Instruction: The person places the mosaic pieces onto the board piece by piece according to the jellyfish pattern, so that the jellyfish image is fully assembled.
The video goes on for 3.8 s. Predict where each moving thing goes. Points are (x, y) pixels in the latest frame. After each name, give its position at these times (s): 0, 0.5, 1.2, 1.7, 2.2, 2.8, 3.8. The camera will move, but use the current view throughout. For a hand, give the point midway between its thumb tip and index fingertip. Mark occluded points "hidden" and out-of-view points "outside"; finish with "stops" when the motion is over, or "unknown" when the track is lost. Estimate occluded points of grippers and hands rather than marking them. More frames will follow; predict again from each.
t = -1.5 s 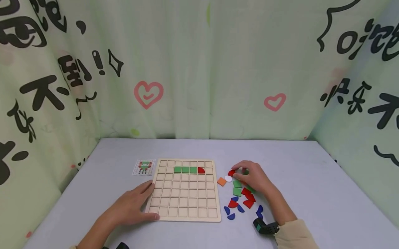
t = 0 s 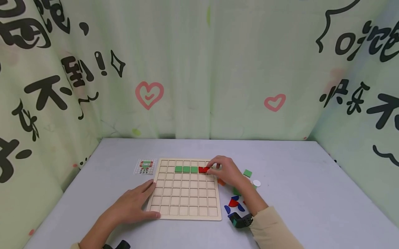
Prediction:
red quarter-circle tile: (206, 169) (202, 170) (195, 170) (190, 170) (184, 170) (178, 169) (170, 170)
right hand: (212, 168) (208, 169) (202, 169) (197, 170) (191, 169) (185, 168) (178, 169)

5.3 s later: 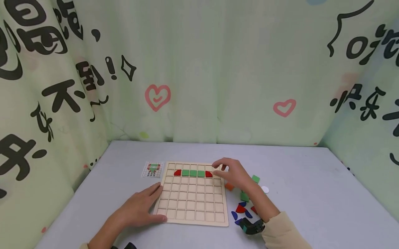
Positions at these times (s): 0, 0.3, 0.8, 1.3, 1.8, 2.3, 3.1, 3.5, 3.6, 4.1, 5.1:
orange square tile: (229, 187) (229, 187) (229, 185) (229, 185) (228, 183) (219, 182) (211, 182) stops
right hand: (218, 169) (226, 174) (232, 184) (232, 184) (232, 182) (224, 182) (216, 182) (214, 180) (214, 180) (219, 181) (244, 179)

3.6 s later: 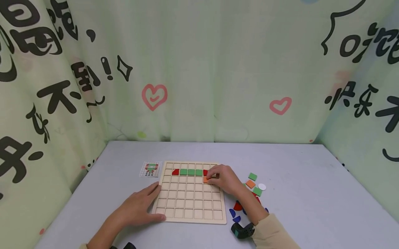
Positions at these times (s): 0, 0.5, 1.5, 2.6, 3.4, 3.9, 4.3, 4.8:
white round eye tile: hidden hidden (234, 179) (231, 182) (231, 183) (230, 182) (225, 182) (219, 182)
right hand: (212, 179) (217, 179) (242, 177) (236, 176) (234, 182) (233, 181) (229, 180) (224, 181)

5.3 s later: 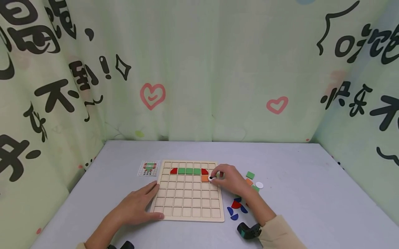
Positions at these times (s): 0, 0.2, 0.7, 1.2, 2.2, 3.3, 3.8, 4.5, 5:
white round eye tile: (211, 178) (208, 178) (205, 178) (200, 178) stops
right hand: (216, 178) (214, 178) (210, 178) (205, 178) (209, 178) (246, 180) (261, 181) (260, 180) (264, 178)

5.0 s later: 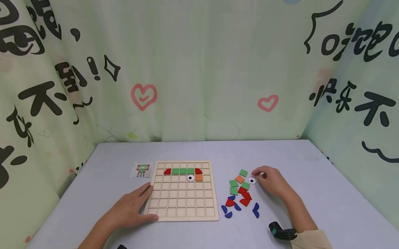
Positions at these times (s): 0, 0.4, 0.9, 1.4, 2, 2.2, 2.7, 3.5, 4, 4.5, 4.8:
white round eye tile: (252, 181) (252, 181) (248, 178) (235, 177) (217, 177) (208, 177) (193, 178) (180, 178) (176, 179) stops
right hand: (257, 175) (254, 179) (251, 177) (238, 176) (220, 176) (212, 176) (198, 177) (186, 178) (181, 179) stops

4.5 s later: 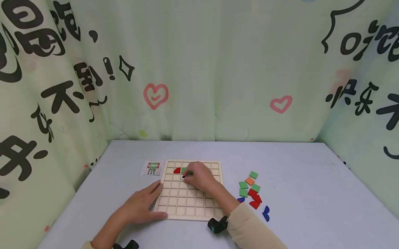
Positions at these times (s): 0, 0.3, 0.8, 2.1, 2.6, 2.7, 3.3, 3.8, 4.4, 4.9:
orange square tile: (250, 181) (250, 181) (250, 181) (250, 181) (248, 179) (246, 179) (208, 175) (183, 178) (177, 178) (175, 177)
right hand: (189, 177) (190, 176) (200, 176) (253, 180) (252, 180) (251, 180) (214, 175) (191, 179) (184, 178) (184, 177)

